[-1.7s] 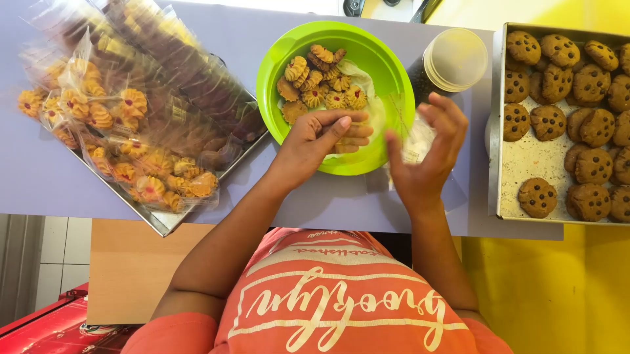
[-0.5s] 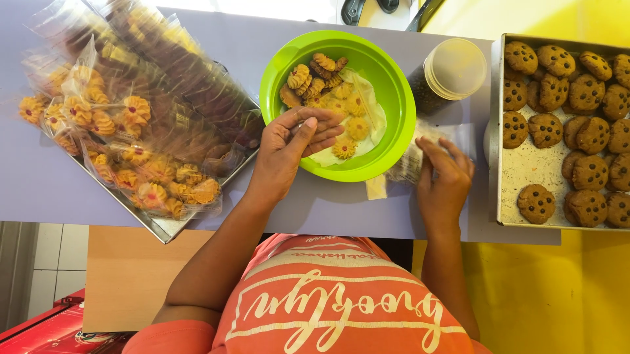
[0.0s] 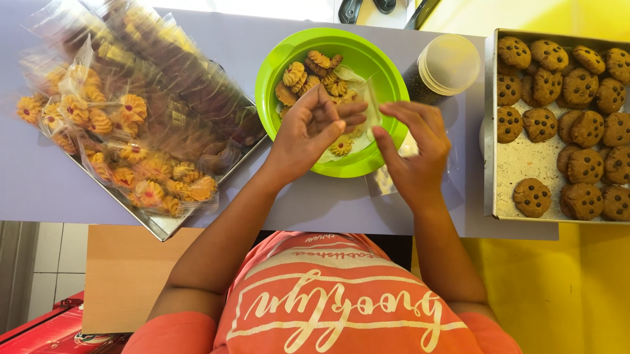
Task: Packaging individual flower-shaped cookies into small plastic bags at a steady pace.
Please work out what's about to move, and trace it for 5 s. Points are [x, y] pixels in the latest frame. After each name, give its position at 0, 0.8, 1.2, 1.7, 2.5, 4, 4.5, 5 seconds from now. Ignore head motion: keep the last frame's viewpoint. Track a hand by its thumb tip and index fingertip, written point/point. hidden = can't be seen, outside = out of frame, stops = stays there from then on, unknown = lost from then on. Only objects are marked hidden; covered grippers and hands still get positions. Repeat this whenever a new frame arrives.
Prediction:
small clear plastic bag: [352, 108] [354, 89] [354, 90] [353, 96] [349, 92] [359, 91] stops
left hand: [348, 124]/[340, 121] [340, 101]/[365, 82] [343, 102]/[365, 83] [338, 93]/[361, 79] [331, 93]/[337, 96] [331, 92]/[340, 69] [336, 98]/[339, 108] [352, 115]/[368, 86]
right hand: [373, 125]/[382, 109] [363, 94]/[379, 68] [360, 99]/[377, 81] [365, 98]/[363, 98] [353, 112]/[356, 101] [385, 91]/[362, 86] [384, 91]/[361, 84] [379, 96]/[355, 99]

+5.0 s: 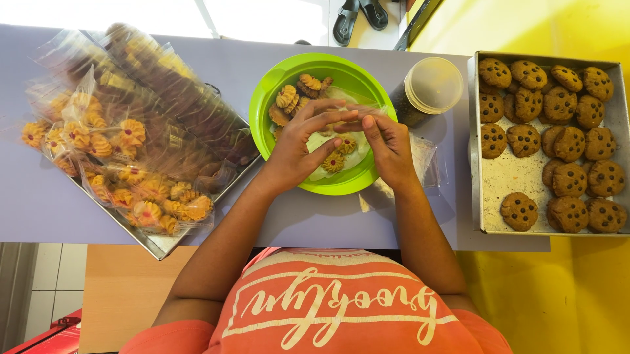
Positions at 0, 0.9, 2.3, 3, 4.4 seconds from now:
small clear plastic bag: [349, 111] [284, 99] [296, 120] [276, 103] [280, 101]
flower-shaped cookie with red center: hidden hidden [344, 93] [359, 86] [364, 85]
left hand: [341, 135]/[355, 109] [278, 103]/[282, 97] [289, 117]/[297, 124] [265, 105]/[265, 101] [267, 103]/[267, 99]
right hand: [366, 117]/[345, 120] [346, 92]/[337, 89] [352, 94]/[349, 82] [366, 91]/[368, 71] [370, 87]/[369, 76]

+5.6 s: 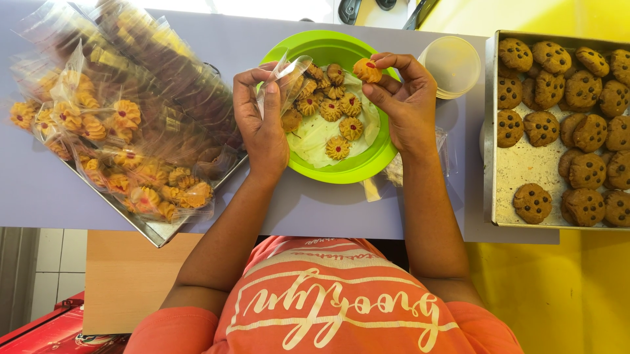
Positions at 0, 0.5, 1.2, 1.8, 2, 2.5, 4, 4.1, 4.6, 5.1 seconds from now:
small clear plastic bag: [285, 81] [287, 81] [297, 82] [315, 84] [316, 85] [322, 85] [336, 86] stops
flower-shaped cookie with red center: [367, 71] [366, 74] [376, 68] [369, 71] [360, 78] [352, 88] [348, 85] [346, 85] [342, 88] [334, 89]
left hand: [270, 84]/[270, 81] [272, 85]/[271, 81] [286, 83]/[288, 81] [309, 85]/[311, 80] [308, 86]/[312, 80] [312, 87]/[314, 81] [330, 100]/[324, 71] [332, 100]/[325, 70] [331, 101]/[324, 73] [335, 103]/[321, 63]
right hand: [363, 88]/[380, 69] [358, 93]/[384, 68] [394, 66]/[385, 62] [373, 79]/[383, 64] [356, 99]/[379, 73] [349, 106]/[369, 78] [346, 100]/[373, 58] [346, 102]/[371, 59] [344, 105]/[375, 61] [344, 100]/[374, 66]

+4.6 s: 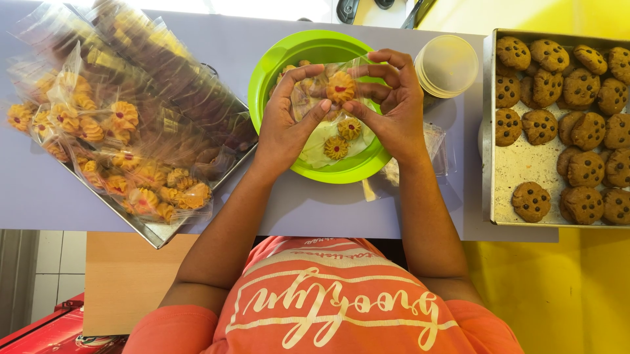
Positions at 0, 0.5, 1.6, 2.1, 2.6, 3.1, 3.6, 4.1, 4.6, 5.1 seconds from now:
small clear plastic bag: [331, 87] [332, 85] [331, 95] [333, 95] [330, 92] [328, 95] [319, 77] [302, 76] [329, 81] [318, 67]
flower-shaped cookie with red center: [340, 88] [331, 88] [318, 95] [315, 96] [312, 91] [307, 97] [292, 83] [277, 89] [302, 99] [298, 87]
left hand: [329, 101]/[322, 73] [333, 102]/[318, 63] [336, 110]/[295, 50] [335, 110]/[293, 51] [330, 104]/[292, 49] [329, 102]/[293, 48] [315, 90]/[289, 55] [301, 89]/[284, 81] [333, 109]/[312, 83] [308, 87]/[305, 67]
right hand: [342, 105]/[373, 60] [342, 100]/[372, 65] [344, 101]/[337, 86] [347, 101]/[335, 88] [348, 95]/[333, 85] [345, 104]/[323, 92] [353, 92]/[345, 73] [335, 75]/[329, 61] [322, 102]/[301, 62] [317, 66]/[309, 62]

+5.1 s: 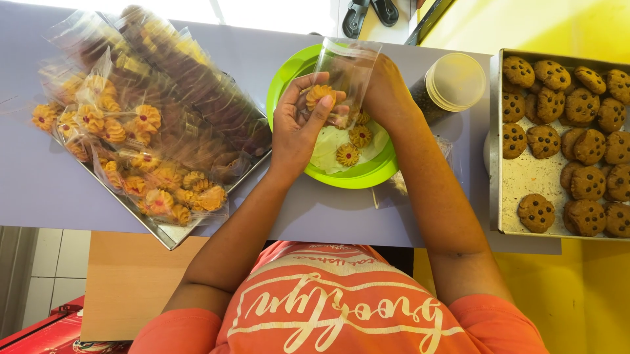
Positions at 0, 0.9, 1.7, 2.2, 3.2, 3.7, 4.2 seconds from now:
small clear plastic bag: [340, 81] [340, 73] [346, 70] [354, 82] [352, 91] stops
flower-shaped cookie with red center: [320, 98] [322, 93] [328, 90] [336, 98] [333, 100] stops
flower-shaped cookie with red center: hidden [389, 57] [401, 58] [387, 75] [363, 93] [361, 100] [358, 106]
left hand: [330, 98]/[327, 80] [331, 95]/[322, 71] [335, 90]/[335, 60] [338, 96]/[343, 69] [339, 97]/[344, 70] [347, 101]/[344, 73] [350, 97]/[344, 71]
right hand: [335, 79]/[328, 76] [401, 60]/[395, 67] [417, 63]/[407, 61] [404, 70]/[392, 70] [371, 89]/[369, 95] [364, 90]/[366, 102] [360, 100]/[363, 110]

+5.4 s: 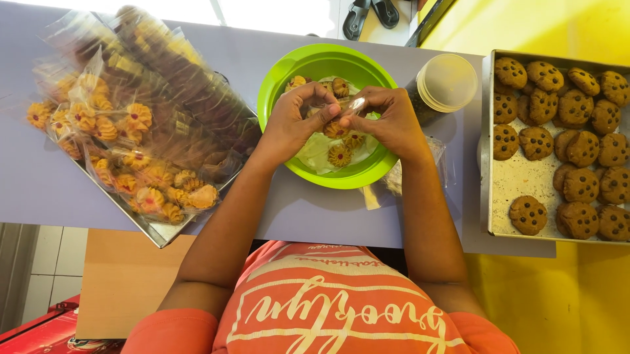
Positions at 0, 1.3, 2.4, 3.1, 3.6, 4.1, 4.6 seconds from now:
small clear plastic bag: [337, 112] [330, 104] [335, 102] [336, 98] [267, 143] [107, 125] [121, 128]
flower-shaped cookie with red center: [336, 127] [327, 118] [334, 116] [336, 113] [282, 154] [117, 135] [135, 134]
left hand: [340, 105]/[338, 104] [316, 84]/[322, 95] [324, 95]/[324, 101] [326, 93]/[328, 93] [258, 132]/[258, 134] [69, 112]/[75, 119] [99, 126]/[111, 115]
right hand: [337, 124]/[345, 117] [337, 117]/[336, 109] [342, 116]/[347, 105] [344, 109]/[350, 104] [369, 86]/[381, 70] [365, 86]/[372, 71] [361, 88]/[366, 78]

